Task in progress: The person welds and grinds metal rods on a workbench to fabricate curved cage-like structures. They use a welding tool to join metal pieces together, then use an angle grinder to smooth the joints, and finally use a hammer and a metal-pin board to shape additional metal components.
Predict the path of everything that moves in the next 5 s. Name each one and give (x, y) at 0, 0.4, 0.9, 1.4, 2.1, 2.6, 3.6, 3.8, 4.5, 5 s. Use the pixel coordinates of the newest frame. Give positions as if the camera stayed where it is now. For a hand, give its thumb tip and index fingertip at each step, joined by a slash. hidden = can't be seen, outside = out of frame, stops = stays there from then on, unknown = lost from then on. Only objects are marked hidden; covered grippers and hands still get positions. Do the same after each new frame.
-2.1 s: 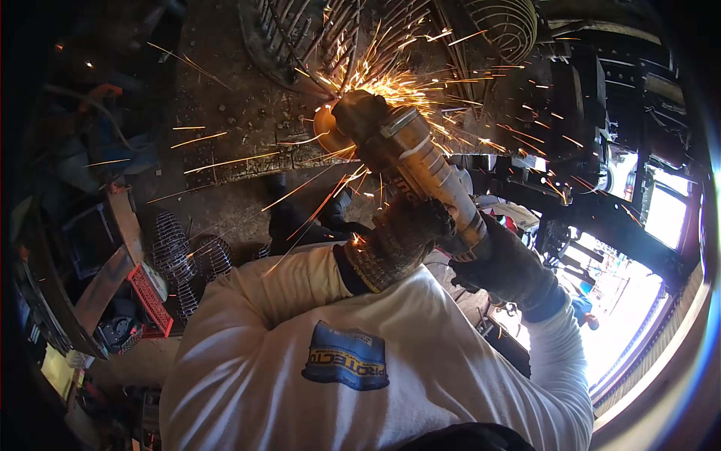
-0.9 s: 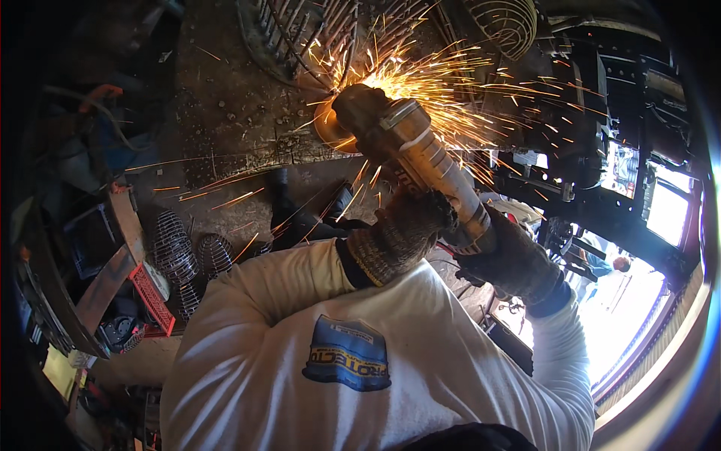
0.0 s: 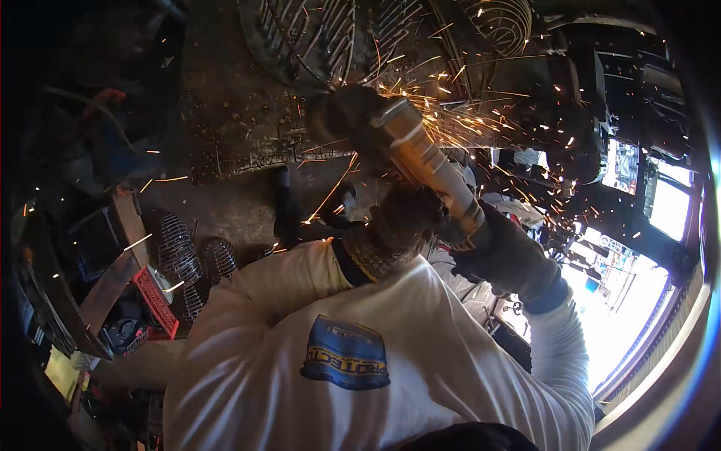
orange angle grinder: (415, 152) (457, 162) (490, 155) (501, 143) (493, 112) (508, 115) (514, 120) stops
curved wire cage frame: (323, 39) (323, 39) (323, 39) (323, 39) (323, 39) (323, 39) (308, 12) (314, 15) outside outside
left hand: (440, 215)/(439, 196) (475, 229)/(476, 208) (496, 196)/(491, 171) (448, 177)/(465, 161) (366, 190)/(372, 152) (304, 156)/(306, 114) outside outside outside unknown
right hand: (454, 262)/(452, 209) (461, 284)/(468, 232) (437, 246)/(467, 220) (459, 202)/(456, 194) (451, 148)/(449, 145) (467, 152)/(463, 151) (363, 91)/(384, 71) (339, 81)/(361, 67) (390, 65)/(389, 57) (518, 44)/(494, 31)

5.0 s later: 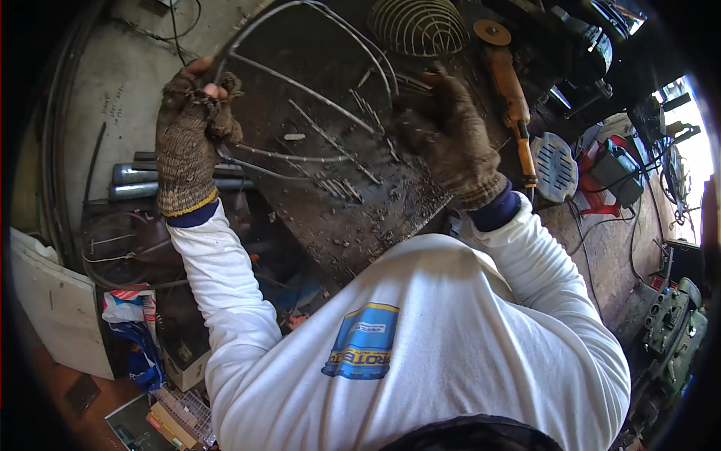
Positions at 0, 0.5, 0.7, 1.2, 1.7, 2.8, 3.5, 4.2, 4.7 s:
curved wire cage frame: (306, 90) (228, 71) (237, 98) (256, 112) stops
thin metal rod: hidden hidden hidden hidden hidden (421, 88) (391, 167) (350, 208) (352, 190)
left hand: (215, 86)/(217, 62) (171, 92)/(164, 90) (193, 106)/(193, 105) (222, 115)/(223, 113) (223, 154)/(219, 152) (314, 227)/(303, 217) (410, 196)/(402, 180) (361, 208)/(358, 202) (319, 218)/(309, 205)
right hand: (430, 81)/(419, 77) (466, 182)/(473, 160) (466, 192)/(470, 170) (459, 196)/(463, 175) (461, 194)/(465, 168) (467, 120)/(461, 116) (454, 211)/(432, 191) (428, 231)/(411, 225) (395, 221)/(391, 214)

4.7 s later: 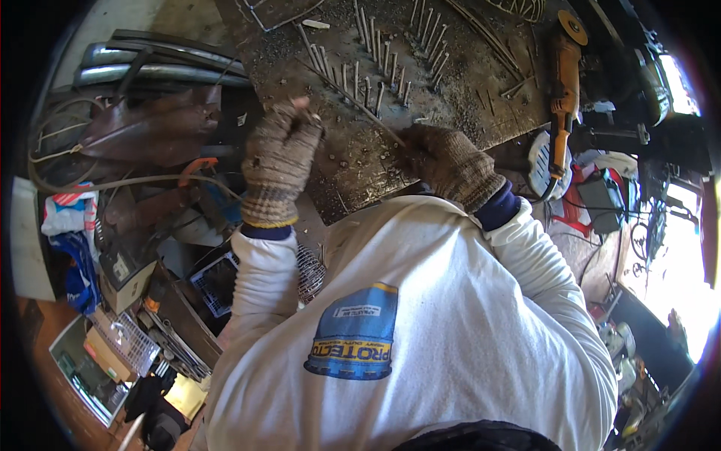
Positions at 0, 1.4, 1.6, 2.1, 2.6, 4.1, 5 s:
thin metal rod: (356, 104) (315, 91) (330, 108) (410, 144) (515, 119) stops
slightly curved metal rod: hidden hidden hidden hidden hidden (513, 70) (440, 128)
thin metal rod: hidden hidden hidden hidden hidden (535, 170) (503, 148)
left hand: (315, 123)/(305, 106) (290, 73)/(292, 63) (272, 85)/(276, 77) (298, 144)/(301, 138) (307, 154)/(303, 144) (383, 151)/(386, 132) (388, 109)/(392, 95)
right hand: (402, 153)/(397, 144) (390, 155)/(396, 128) (406, 150)/(415, 123) (442, 152)/(445, 127) (516, 75)/(525, 66) (571, 147)/(570, 118) (537, 152)/(483, 129)

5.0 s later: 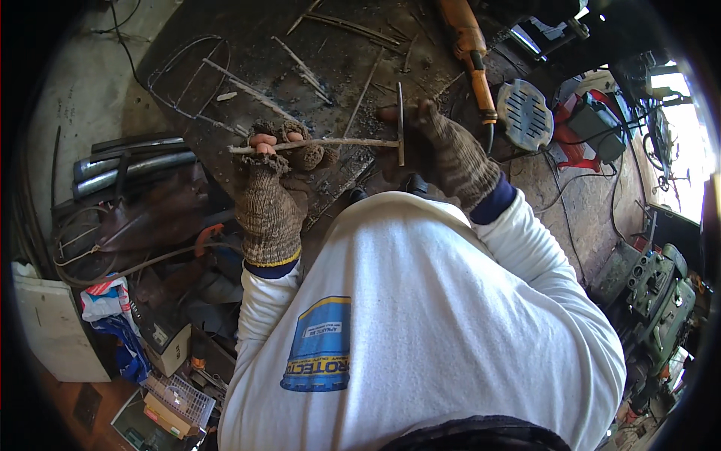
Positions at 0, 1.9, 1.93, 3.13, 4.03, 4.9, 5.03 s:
slightly curved metal rod: (315, 142) hidden hidden (311, 154) (265, 156) (287, 198) (286, 187)
thin metal rod: (400, 124) (370, 14) (369, 12) hidden hidden hidden hidden
left hand: (259, 153)/(265, 139) (347, 191)/(338, 173) (341, 185)/(333, 170) (277, 189)/(274, 174) (231, 160)/(232, 155) (259, 188)/(248, 173) (256, 182)/(250, 168)
right hand: (424, 110)/(384, 116) (378, 33)/(341, 34) (364, 36)/(343, 37) (365, 125)/(351, 116) (306, 176)/(301, 160) (308, 198)/(302, 179) (310, 191)/(301, 174)

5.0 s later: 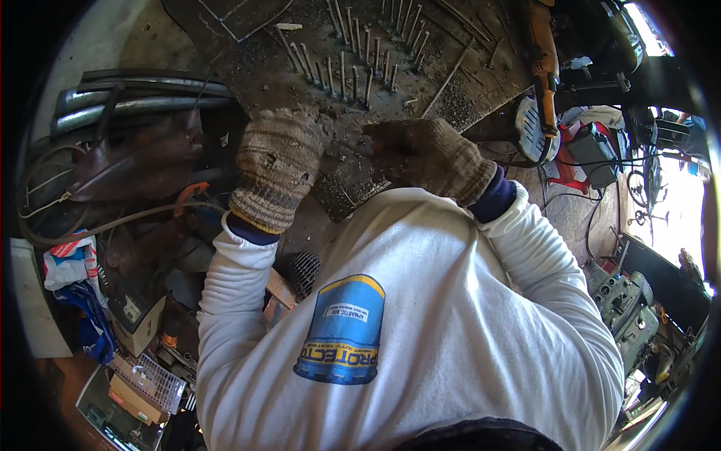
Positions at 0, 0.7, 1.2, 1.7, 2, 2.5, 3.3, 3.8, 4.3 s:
slightly curved metal rod: (345, 144) (324, 100) (328, 103) (324, 97) (323, 98) (324, 91) (322, 90) (329, 107) (410, 95)
left hand: (302, 131)/(298, 113) (301, 86)/(295, 82) (301, 84)/(294, 80) (268, 86)/(260, 73) (276, 75)/(271, 59) (274, 65)/(272, 57) (281, 64)/(282, 60) (265, 79)/(264, 74) (242, 45)/(238, 28)
right hand: (383, 154)/(367, 134) (366, 129)/(366, 109) (382, 123)/(388, 95) (378, 130)/(383, 113) (378, 128)/(378, 101) (381, 114)/(373, 105) (375, 115)/(374, 104) (385, 152)/(382, 118) (451, 158)/(446, 139)

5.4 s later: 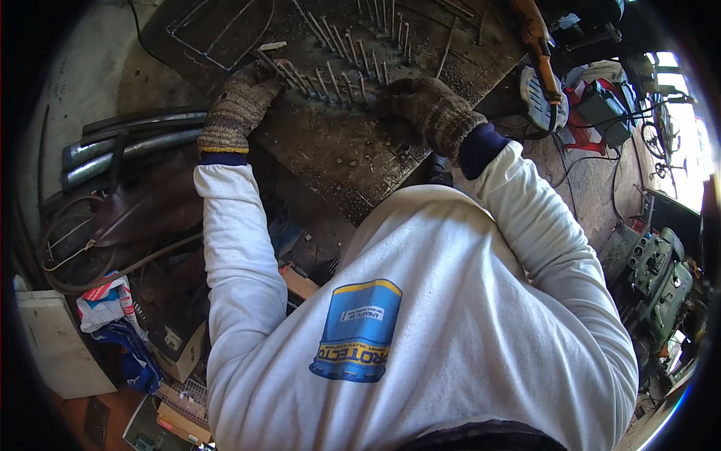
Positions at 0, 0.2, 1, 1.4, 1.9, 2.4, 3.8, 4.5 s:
left hand: (282, 77)/(284, 64) (281, 79)/(283, 68) (274, 64)/(273, 60) (261, 70)/(266, 65) (265, 66)/(275, 66) (268, 70)/(276, 60) (280, 66)/(280, 61) (272, 67)/(275, 59)

